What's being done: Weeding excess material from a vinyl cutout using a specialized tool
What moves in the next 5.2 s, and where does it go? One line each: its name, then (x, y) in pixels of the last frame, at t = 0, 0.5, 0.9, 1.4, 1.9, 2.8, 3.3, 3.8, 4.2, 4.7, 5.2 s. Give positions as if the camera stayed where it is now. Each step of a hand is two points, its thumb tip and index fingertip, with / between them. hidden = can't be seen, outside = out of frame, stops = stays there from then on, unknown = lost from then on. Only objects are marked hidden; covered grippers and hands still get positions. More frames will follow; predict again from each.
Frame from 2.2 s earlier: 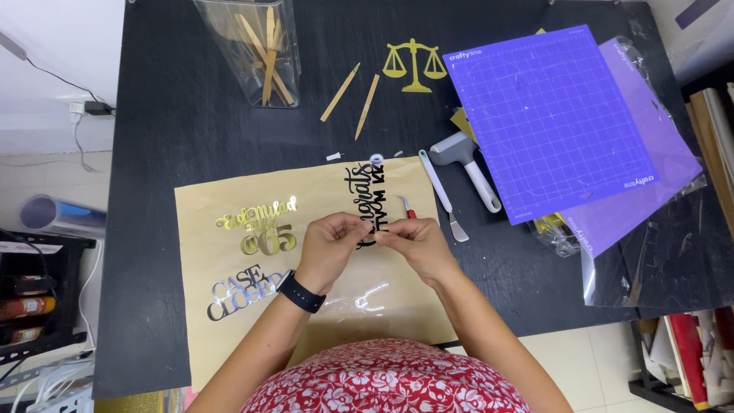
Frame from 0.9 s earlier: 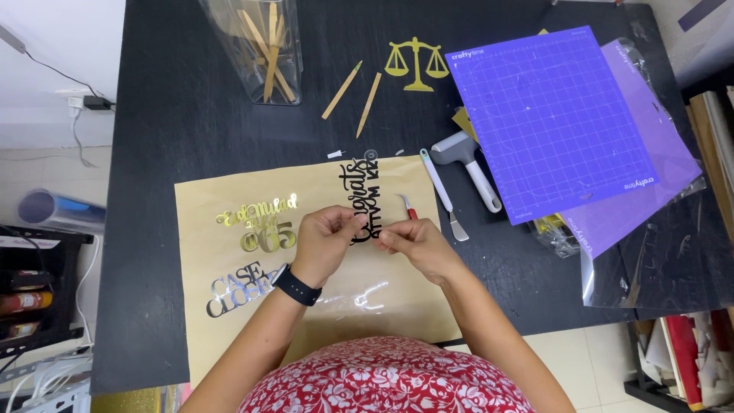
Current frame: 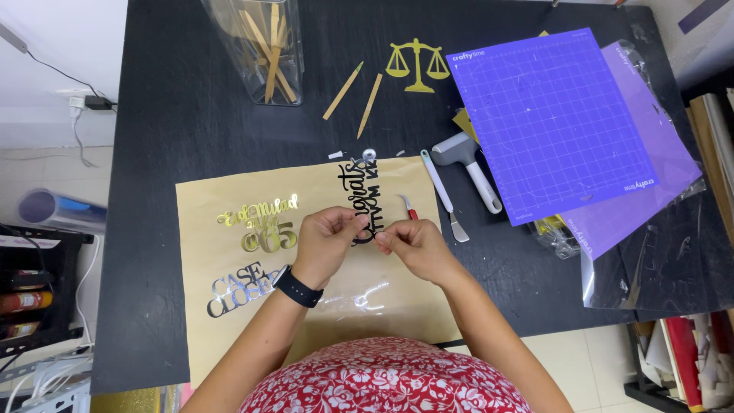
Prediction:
black "Congrats Atty" lettering cutout: (361, 201) (364, 202) (376, 196) (374, 196) (380, 189) (364, 196) (355, 193) (355, 196) (355, 198) (350, 194) (362, 198)
right hand: (378, 235)/(376, 246) (366, 243)/(365, 226) (373, 236)/(376, 218) (372, 235)/(375, 218) (375, 230)/(378, 215) (386, 222)/(369, 225) (397, 221)/(391, 203) (364, 233)/(371, 208) (370, 224)/(373, 200) (370, 236)/(369, 218) (370, 211)/(370, 210)

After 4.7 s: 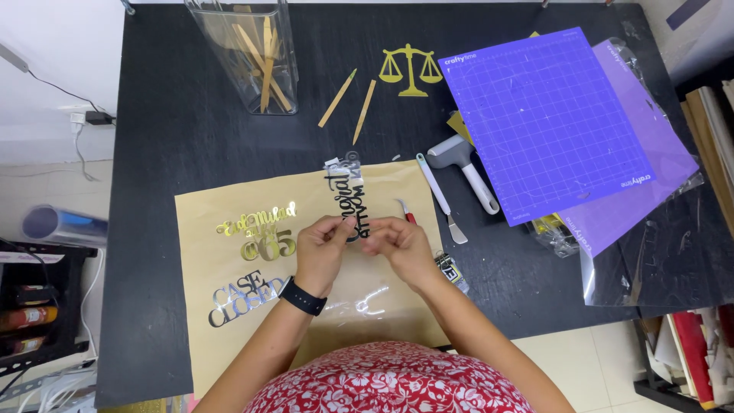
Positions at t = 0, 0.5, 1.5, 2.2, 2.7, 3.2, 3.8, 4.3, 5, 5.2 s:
black "Congrats Atty" lettering cutout: (346, 200) (358, 204) (365, 228) (356, 233) stops
red-handled tweezers: (411, 218) (411, 218) (411, 218) (411, 218) (411, 218) (411, 218) (411, 218) (417, 214) (373, 259) (372, 258)
small black letter I cutout: hidden hidden hidden hidden hidden hidden hidden (333, 256) (346, 241) (345, 241)
left hand: (353, 219)/(356, 222) (364, 226)/(367, 229) (351, 223)/(361, 211) (453, 253)/(459, 254) (470, 263)/(472, 264) (439, 293)/(441, 295) (394, 301)/(395, 290) (330, 267)/(334, 256) (345, 250)/(347, 240) (346, 251)/(347, 241)
right hand: (368, 241)/(366, 223) (367, 216)/(367, 215) (509, 269)/(499, 255) (563, 298)/(559, 294) (532, 315)/(526, 307) (518, 317)/(518, 313) (401, 294)/(396, 291) (411, 222)/(419, 221) (371, 267)/(366, 254) (370, 267)/(364, 255)

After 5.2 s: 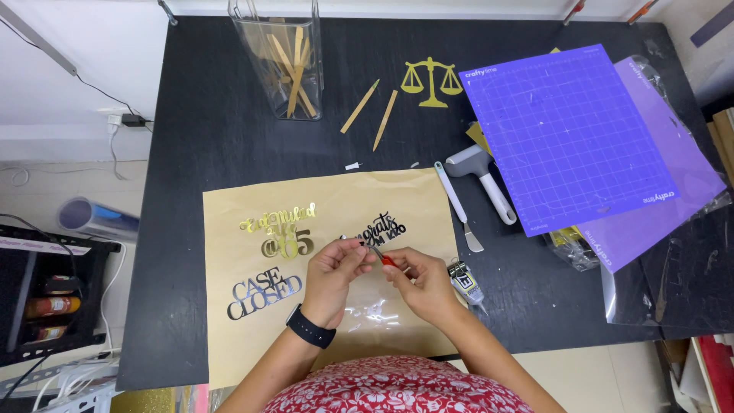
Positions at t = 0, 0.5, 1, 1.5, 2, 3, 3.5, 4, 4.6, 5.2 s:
red-handled tweezers: (389, 260) (385, 265) (378, 273) (386, 273) (384, 269) (370, 292) (374, 302) (374, 302) (375, 303) (371, 293)
glue tube with binder clip: (466, 283) (466, 283) (466, 283) (466, 283) (466, 283) (461, 277) (433, 235) (425, 239) (419, 239) (466, 243)
small black letter I cutout: (362, 242) (356, 246) (350, 255) (360, 249) (366, 246) (378, 242) (390, 248) (388, 248) (390, 249) (385, 238)
left hand: (363, 252)/(364, 242) (357, 255)/(359, 246) (350, 264)/(352, 254) (348, 260)/(354, 253) (385, 271)/(387, 265) (376, 261)/(379, 263) (381, 267)/(384, 271) (381, 268)/(384, 271) (382, 270)/(385, 271) (373, 264)/(377, 262)
right hand: (386, 270)/(381, 257) (383, 274)/(378, 260) (375, 281)/(372, 269) (383, 279)/(380, 267) (388, 279)/(386, 272) (458, 294)/(465, 279) (416, 244)/(428, 232) (407, 248)/(416, 237) (407, 249)/(417, 238) (464, 247)/(472, 229)

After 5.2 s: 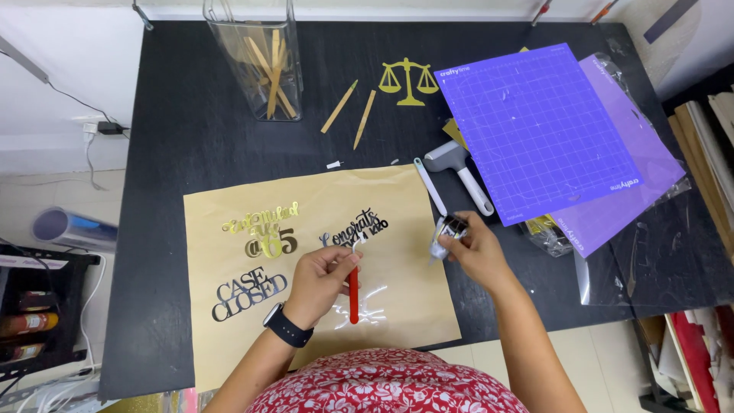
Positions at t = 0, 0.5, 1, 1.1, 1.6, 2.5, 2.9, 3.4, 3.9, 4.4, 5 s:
black "Congrats Atty" lettering cutout: (353, 229) (353, 229) (353, 229) (353, 229) (356, 228) (354, 236) (345, 241) (339, 240) (338, 240) (338, 244) (336, 250)
red-handled tweezers: (353, 287) (371, 287) (403, 270) (418, 256) (425, 239) (420, 249) (417, 248) (401, 241) (390, 237) stops
glue tube with binder clip: (445, 235) (447, 265) stops
small black letter I cutout: (366, 233) (363, 250) (379, 243) (396, 225) (407, 206) (395, 222) (390, 226) (366, 240) (352, 234) stops
left hand: (355, 258)/(359, 257) (363, 263)/(370, 262) (364, 253)/(362, 237) (361, 245)/(345, 217) (361, 245)/(350, 220) (349, 244)/(343, 225) (341, 232)/(343, 229) (350, 242)/(351, 227) (347, 245)/(353, 228) (346, 248)/(352, 230) (347, 243)/(348, 238)
right hand: (443, 239)/(450, 221) (398, 274)/(386, 280) (404, 268)/(401, 264) (417, 253)/(415, 248) (423, 236)/(421, 231) (417, 247)/(416, 242) (415, 247)/(414, 241) (404, 245)/(400, 239) (394, 240)/(389, 236) stops

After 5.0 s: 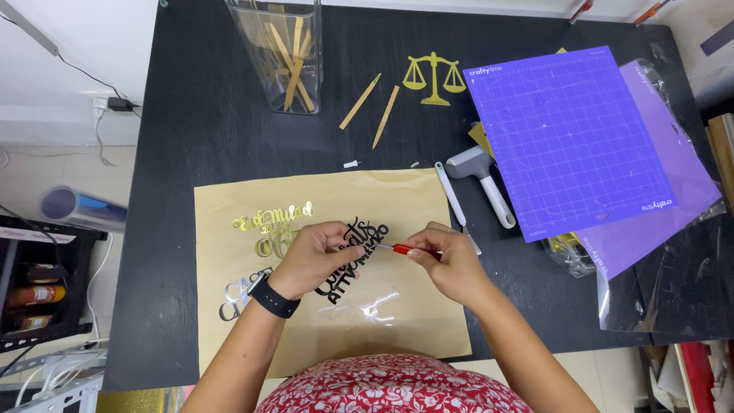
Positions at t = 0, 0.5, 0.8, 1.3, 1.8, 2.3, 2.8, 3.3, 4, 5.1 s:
black "Congrats Atty" lettering cutout: (352, 259) (352, 263) (351, 261) (367, 264) (368, 265) (368, 267) (379, 275) (381, 254) (396, 251) (390, 250)
red-handled tweezers: (405, 249) (404, 250) (428, 238) (411, 252) (411, 252) (409, 253) (414, 262) (502, 301) (573, 333) (484, 324)
left hand: (363, 252)/(364, 246) (364, 253)/(362, 250) (362, 251)/(361, 247) (382, 252)/(381, 251) (378, 254)/(377, 253) (380, 257)/(378, 252) (394, 270)/(397, 251) (385, 253)/(391, 232) (388, 247)/(388, 228) (445, 298)/(453, 281)
right hand: (410, 251)/(405, 245) (409, 252)/(404, 246) (427, 242)/(421, 233) (382, 260)/(388, 251) (385, 258)/(390, 248) (382, 261)/(390, 248) (389, 271)/(397, 255) (505, 301)/(500, 298) (563, 329)/(570, 329) (482, 312)/(481, 305)

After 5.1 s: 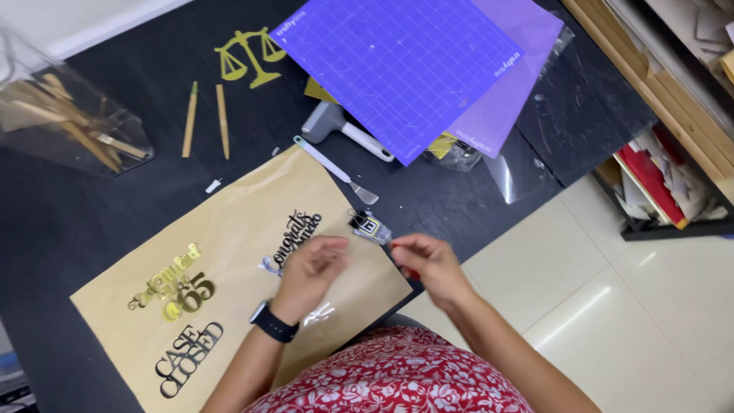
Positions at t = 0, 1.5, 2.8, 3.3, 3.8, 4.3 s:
red-handled tweezers: (401, 259) (318, 313) (297, 315) (278, 312) (292, 302) (297, 326)
glue tube with binder clip: (372, 227) (367, 228) (272, 261) (369, 235) (372, 242) (372, 242)
left hand: (349, 259)/(349, 240) (301, 288)/(315, 282) (276, 288)/(291, 280) (259, 289)/(277, 282) (269, 281)/(288, 274) (275, 318)/(295, 322)
right hand: (394, 251)/(392, 244) (376, 234)/(384, 216) (281, 262)/(287, 251) (373, 240)/(376, 215) (330, 265)/(327, 273) (310, 308)/(296, 315)

